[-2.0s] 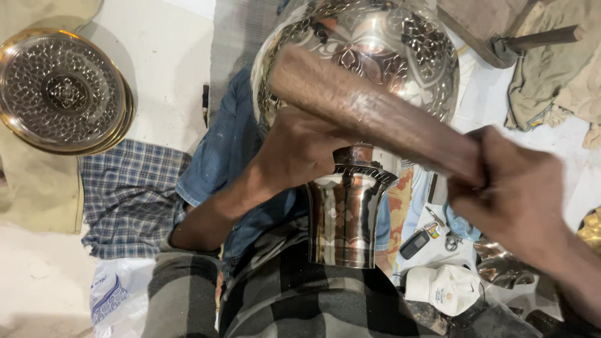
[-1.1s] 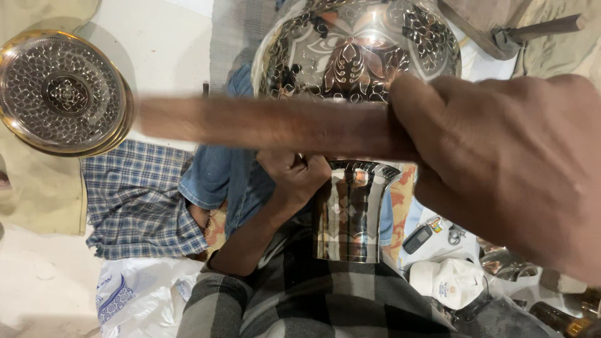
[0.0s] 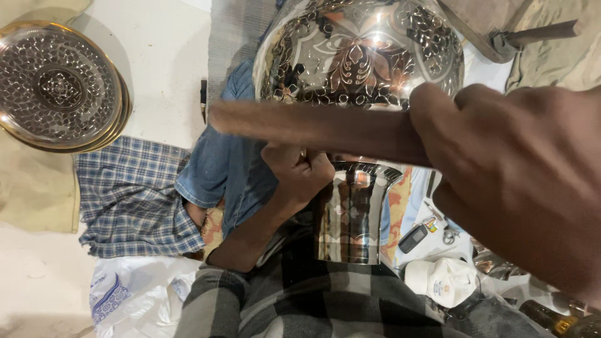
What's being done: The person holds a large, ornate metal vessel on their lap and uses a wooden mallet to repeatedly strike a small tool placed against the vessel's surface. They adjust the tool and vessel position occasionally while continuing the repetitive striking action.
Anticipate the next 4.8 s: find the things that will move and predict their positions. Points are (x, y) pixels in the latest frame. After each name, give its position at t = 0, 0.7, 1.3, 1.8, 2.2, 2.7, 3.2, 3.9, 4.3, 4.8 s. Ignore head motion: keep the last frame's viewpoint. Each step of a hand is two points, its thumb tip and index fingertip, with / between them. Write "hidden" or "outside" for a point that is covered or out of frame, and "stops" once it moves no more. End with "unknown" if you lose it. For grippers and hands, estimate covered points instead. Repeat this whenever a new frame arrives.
wooden mallet stick: (324, 130) (293, 115) (298, 126) (327, 112) (334, 88) (386, 68) (327, 108) (381, 74) (355, 92) (415, 84)
small metal chisel: hidden hidden hidden hidden (331, 125) (348, 126) (351, 126) (356, 126) (357, 128) (359, 131)
left hand: (315, 135)/(319, 138) (310, 141)/(320, 132) (319, 146)/(315, 153) (321, 141)/(343, 128) (321, 120)/(327, 109) (320, 135)/(350, 105) (319, 131)/(334, 123) (321, 136)/(355, 115) (318, 118)/(324, 105) (329, 136)/(365, 113)
right hand: (435, 153)/(441, 121) (452, 144)/(447, 126) (446, 154)/(457, 136) (471, 154)/(476, 130) (431, 161)/(437, 124) (435, 163)/(450, 140) (453, 169)/(465, 138) (452, 168)/(471, 154) (435, 171)/(444, 145) (434, 174)/(469, 172)

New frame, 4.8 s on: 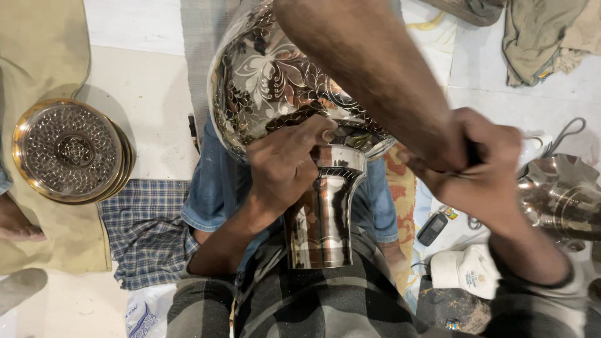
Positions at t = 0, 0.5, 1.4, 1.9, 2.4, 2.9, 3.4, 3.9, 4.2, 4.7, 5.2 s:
wooden mallet stick: (376, 75) (311, 119) (346, 122) (373, 95) (339, 130) (355, 140) (355, 134) (373, 154) (461, 148) (434, 128) (493, 167)
small metal chisel: (326, 134) hidden hidden (338, 138) hidden hidden hidden (358, 141) (354, 151) (350, 146) (355, 150)
left hand: (301, 145)/(325, 116) (307, 147)/(314, 148) (299, 144)/(313, 135) (311, 143)/(340, 120) (305, 153)/(317, 139) (313, 140)/(353, 145) (298, 143)/(316, 140) (320, 141)/(359, 126) (311, 146)/(351, 137) (313, 140)/(349, 138) (322, 137)/(349, 145)
right hand: (418, 160)/(451, 152) (434, 174)/(438, 141) (440, 182)/(448, 150) (395, 176)/(414, 168) (436, 191)/(448, 161) (409, 189)/(418, 167) (425, 205)/(434, 176) (344, 206)/(357, 199) (400, 205)/(415, 198) (413, 192)/(426, 184) (397, 201)/(411, 205)

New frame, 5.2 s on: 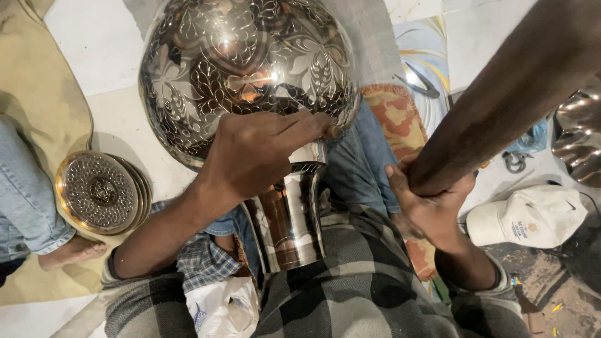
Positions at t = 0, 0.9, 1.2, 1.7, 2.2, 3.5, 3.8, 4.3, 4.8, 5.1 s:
wooden mallet stick: (502, 103) (358, 116) (440, 108) (432, 104) (426, 119) (359, 128) (379, 117) (385, 125) (385, 126) (482, 171)
small metal chisel: (330, 130) (328, 131) (334, 137) (335, 133) (342, 132) hidden (341, 135) (353, 137) (332, 129) (148, 188)
left hand: (292, 125)/(322, 126) (293, 129)/(325, 117) (312, 135)/(326, 126) (310, 124)/(334, 117) (318, 127)/(339, 123) (305, 134)/(320, 130) (318, 128)/(335, 125) (334, 135)/(346, 135) (296, 123)/(322, 124) (186, 187)/(154, 180)
right hand: (397, 169)/(412, 170) (367, 182)/(378, 170) (392, 179)/(406, 167) (398, 175)/(411, 167) (383, 177)/(394, 176) (397, 190)/(409, 182) (392, 186)/(407, 177) (370, 188)/(378, 178) (379, 183)/(393, 183) (370, 222)/(374, 205)

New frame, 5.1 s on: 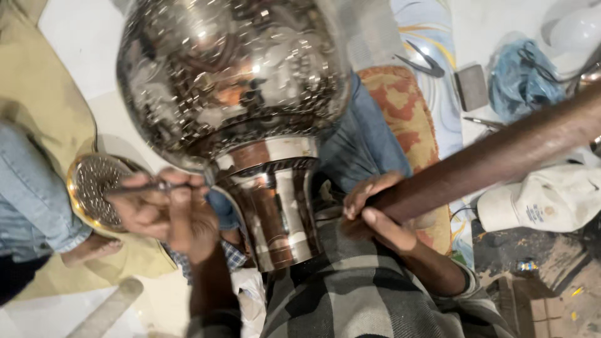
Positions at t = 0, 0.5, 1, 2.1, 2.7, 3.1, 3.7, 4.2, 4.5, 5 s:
wooden mallet stick: (488, 156) (405, 262) (405, 267) (395, 259) (387, 263) (483, 220) (362, 135) (477, 119) (422, 106) (459, 113)
large engraved metal vase: (240, 103) (233, 109) (213, 108) (243, 110) stops
small metal chisel: (146, 189) (269, 241) (291, 233) (250, 221) (268, 239) (294, 191) (332, 119) (325, 124) (332, 127) (339, 128)
left hand: (184, 186)/(150, 180) (279, 254)/(261, 237) (299, 238)/(283, 226) (269, 220)/(247, 211) (279, 237)/(262, 219) (299, 150)/(297, 136) (288, 121)/(327, 110) (289, 119)/(317, 115) (309, 119)/(326, 118) (307, 123)/(329, 120)
right hand: (370, 213)/(374, 195) (350, 286)/(330, 248) (376, 290)/(358, 264) (360, 278)/(353, 251) (363, 285)/(370, 249) (382, 213)/(368, 190) (367, 183)/(380, 175) (400, 168)/(412, 156) (380, 162)/(391, 152) (373, 163)/(388, 168)

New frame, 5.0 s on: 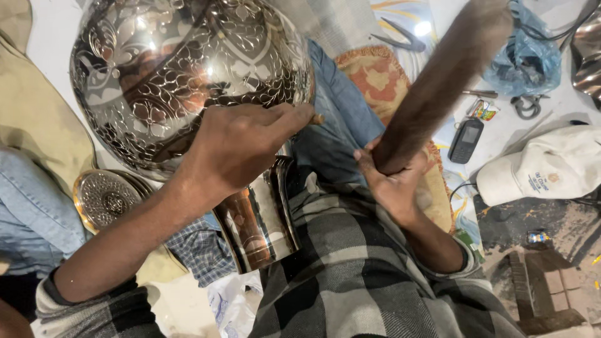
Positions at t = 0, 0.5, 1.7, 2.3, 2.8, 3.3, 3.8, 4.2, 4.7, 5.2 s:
wooden mallet stick: (441, 86) (360, 88) (432, 89) (322, 96) (332, 51) (269, 108) (292, 105) (358, 91) (311, 52) (249, 124)
small metal chisel: (315, 118) hidden (316, 114) hidden hidden hidden hidden hidden (242, 123) (259, 116)
left hand: (281, 117)/(303, 111) (227, 129)/(256, 98) (268, 115)/(303, 105) (261, 122)/(285, 110) (230, 124)/(251, 101) (272, 149)/(269, 132) (261, 125)/(275, 114) (265, 113)/(281, 106) (226, 132)/(237, 108) (263, 147)/(245, 109)
right hand: (360, 149)/(376, 152) (352, 151)/(362, 140) (363, 123)/(375, 120) (384, 128)/(395, 119) (353, 127)/(366, 111) (372, 121)/(369, 79) (380, 117)/(383, 86) (378, 123)/(383, 103) (361, 117)/(371, 101) (371, 107)/(353, 70)

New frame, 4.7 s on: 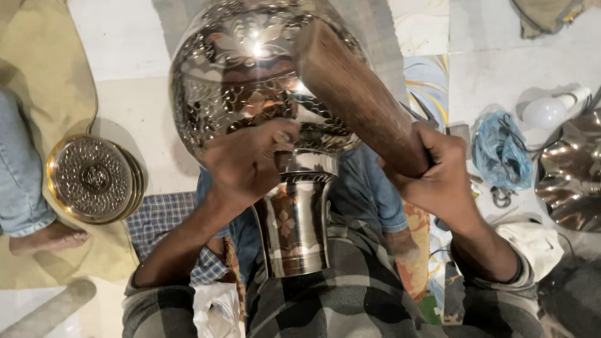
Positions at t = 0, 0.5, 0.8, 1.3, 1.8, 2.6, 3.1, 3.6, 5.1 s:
wooden mallet stick: (362, 99) (298, 140) (307, 115) (419, 100) (336, 91) (292, 134) (351, 128) (329, 114) (304, 129)
small metal chisel: (284, 137) (302, 136) (313, 136) (333, 135) (267, 136) hidden hidden hidden hidden
left hand: (263, 141)/(286, 123) (299, 164)/(294, 126) (298, 148)/(311, 128) (294, 138)/(320, 132) (261, 142)/(271, 137) (292, 150)/(302, 131) (303, 132)/(328, 127) (288, 142)/(303, 124) (299, 152)/(302, 133)
right hand: (388, 165)/(401, 155) (415, 158)/(413, 125) (408, 155)/(419, 130) (412, 158)/(422, 140) (392, 154)/(402, 135) (407, 130)/(414, 109) (421, 149)/(426, 121) (432, 145)/(432, 111) (403, 136)/(400, 106)

